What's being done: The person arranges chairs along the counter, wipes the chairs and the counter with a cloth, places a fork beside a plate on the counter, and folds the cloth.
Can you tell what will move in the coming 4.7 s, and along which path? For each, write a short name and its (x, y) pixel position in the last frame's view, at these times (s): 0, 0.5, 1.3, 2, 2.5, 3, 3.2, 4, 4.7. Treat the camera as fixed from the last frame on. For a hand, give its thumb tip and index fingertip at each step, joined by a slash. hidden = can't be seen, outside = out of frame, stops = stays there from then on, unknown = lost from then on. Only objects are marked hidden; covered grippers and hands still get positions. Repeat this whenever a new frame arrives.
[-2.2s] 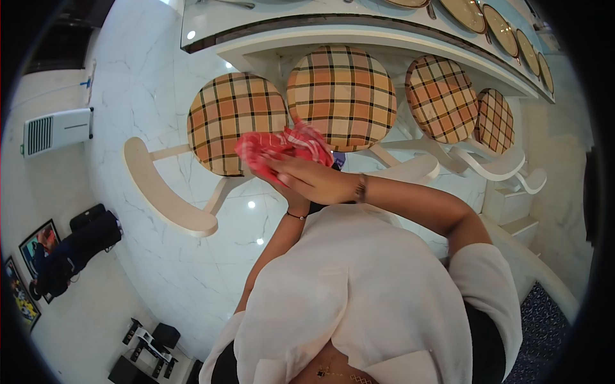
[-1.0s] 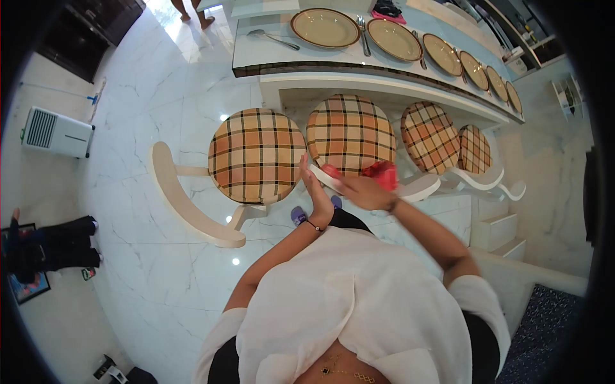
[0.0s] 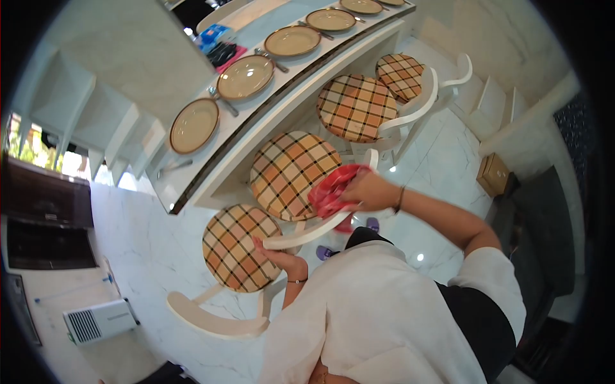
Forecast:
red checked cloth: (336, 192) (421, 61) (400, 116) (424, 90) (386, 121) (424, 74) (419, 103) (462, 72) (468, 74)
left hand: (257, 248)/(253, 237) (303, 195)/(272, 194) (366, 121)/(356, 121) (357, 162)/(354, 169) (359, 161)/(357, 170) (359, 162)/(357, 170) (358, 162)/(357, 169) (409, 100)/(400, 99) (409, 99)/(407, 104)
right hand: (347, 210)/(347, 200) (451, 33)/(442, 32) (410, 116)/(400, 117) (428, 94)/(427, 93) (378, 136)/(378, 133) (428, 88)/(430, 86) (413, 113)/(416, 114) (450, 80)/(449, 75) (451, 78)/(458, 82)

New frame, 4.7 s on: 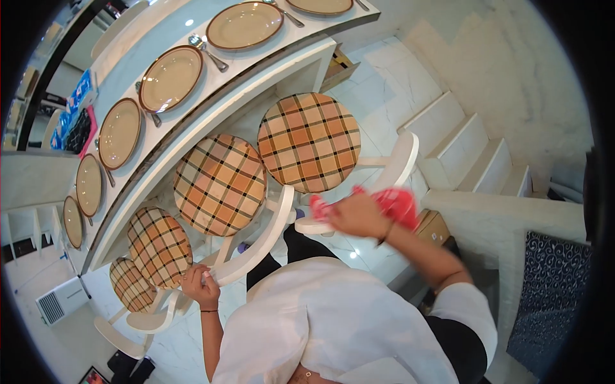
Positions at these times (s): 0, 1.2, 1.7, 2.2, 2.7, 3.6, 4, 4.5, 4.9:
red checked cloth: (377, 206) (390, 165) (376, 90) (292, 64) (174, 148) (95, 266) (119, 323) (107, 311) (163, 160)
left hand: (206, 271)/(207, 271) (203, 274)/(204, 275) (201, 275)/(203, 276) (204, 276)/(203, 276) (206, 280)/(201, 279) (146, 355)/(144, 354) (145, 355)/(142, 353) (116, 310)/(106, 305) (140, 300)/(132, 295)
right hand: (329, 215)/(346, 218) (371, 182)/(386, 181) (371, 55)/(375, 61) (266, 81)/(276, 81) (166, 176)/(173, 173) (95, 281)/(95, 278) (111, 318)/(111, 318) (112, 316)/(99, 317) (184, 169)/(176, 168)

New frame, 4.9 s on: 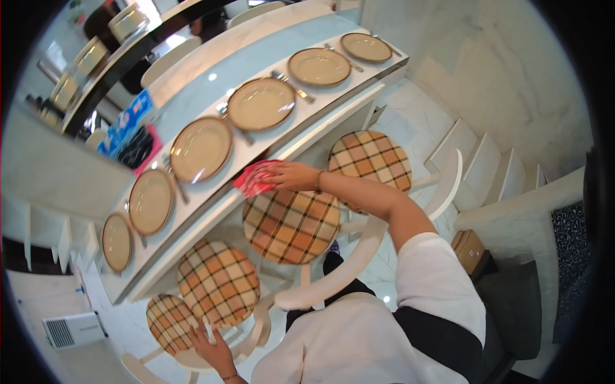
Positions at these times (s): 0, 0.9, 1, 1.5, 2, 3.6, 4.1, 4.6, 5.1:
red checked cloth: (257, 178) (385, 93) (404, 79) (379, 93) (243, 230) (163, 263) (133, 309) (176, 252) (139, 291)
left hand: (212, 330)/(200, 325) (221, 344)/(212, 351) (224, 343)/(216, 350) (226, 348)/(217, 350) outside (157, 378)/(156, 375) (148, 381)/(147, 378) (158, 350)/(155, 347) (151, 351)/(151, 348)
right hand: (279, 187)/(271, 185) (388, 83)/(388, 78) (394, 78)/(401, 70) (368, 96)/(369, 83) (242, 218)/(215, 219) (179, 279)/(161, 272) (135, 313)/(133, 312) (181, 258)/(170, 248) (143, 298)/(136, 292)

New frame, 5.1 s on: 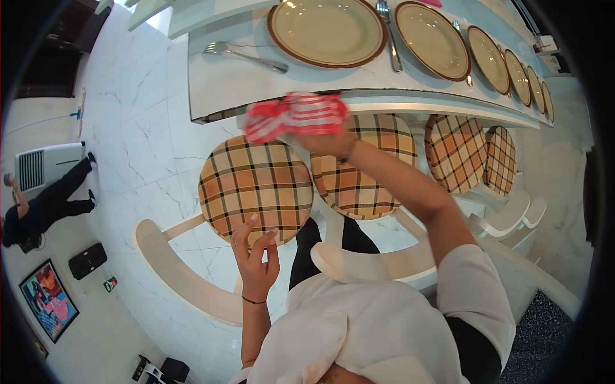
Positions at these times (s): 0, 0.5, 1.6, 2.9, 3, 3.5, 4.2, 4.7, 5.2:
red checked cloth: (294, 116) (371, 111) (503, 122) (506, 121) (508, 121) (529, 128) (530, 127) (531, 139) (538, 135)
left hand: (269, 240)/(272, 235) (232, 266)/(234, 259) (388, 189)/(392, 183) (391, 151)/(399, 116) (394, 150)/(402, 116) (397, 132)/(395, 108) (382, 129)/(361, 103) stops
right hand: (292, 132)/(284, 116) (363, 120)/(362, 100) (498, 124)/(499, 122) (497, 126)/(495, 127) (501, 128)/(500, 126) (524, 131)/(523, 127) (526, 133)/(525, 129) (541, 138)/(542, 133) (542, 135)/(543, 129)

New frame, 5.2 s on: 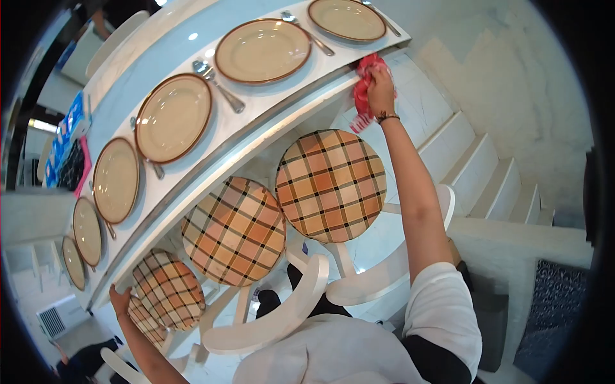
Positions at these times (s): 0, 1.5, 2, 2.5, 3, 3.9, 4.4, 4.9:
red checked cloth: (366, 88) outside outside outside outside (125, 372) (122, 368) (121, 373)
metal fork: (77, 284) (77, 284) (77, 284) (71, 283) (74, 315) (76, 248) (73, 248) (62, 255)
left hand: (128, 288)/(111, 282) outside outside outside outside (118, 376)/(118, 366) (114, 371)/(113, 360) (113, 376)/(113, 366)
right hand: (376, 80)/(370, 70) outside (149, 379)/(136, 373) (75, 293)/(72, 290) (77, 328)/(76, 324) (78, 270)/(77, 263) (73, 263)/(71, 257) (66, 275)/(69, 270)

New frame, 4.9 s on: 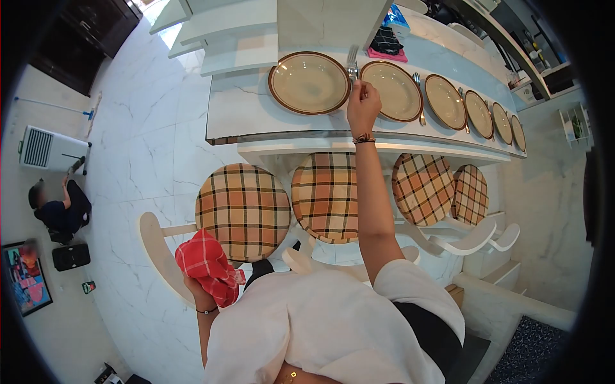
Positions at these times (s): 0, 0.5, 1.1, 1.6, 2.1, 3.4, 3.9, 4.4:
red checked cloth: (208, 265) (204, 271) (232, 273) (286, 322) (357, 353) (354, 287) (382, 280) (439, 252)
metal fork: (354, 65) (270, 116) (253, 261) (306, 290) (356, 313) outside hidden hidden
left hand: (182, 264)/(195, 245) (177, 268)/(192, 242) (194, 277)/(215, 244) (272, 302)/(284, 299) (360, 336)/(367, 333) (351, 298)/(327, 289) (392, 276)/(367, 269) (434, 262)/(432, 239)
right hand: (361, 83)/(358, 83) (264, 139)/(257, 144) (266, 268)/(263, 262) (314, 317)/(308, 305) (362, 316)/(345, 315) outside (473, 38)/(466, 28) (515, 299)/(519, 295)

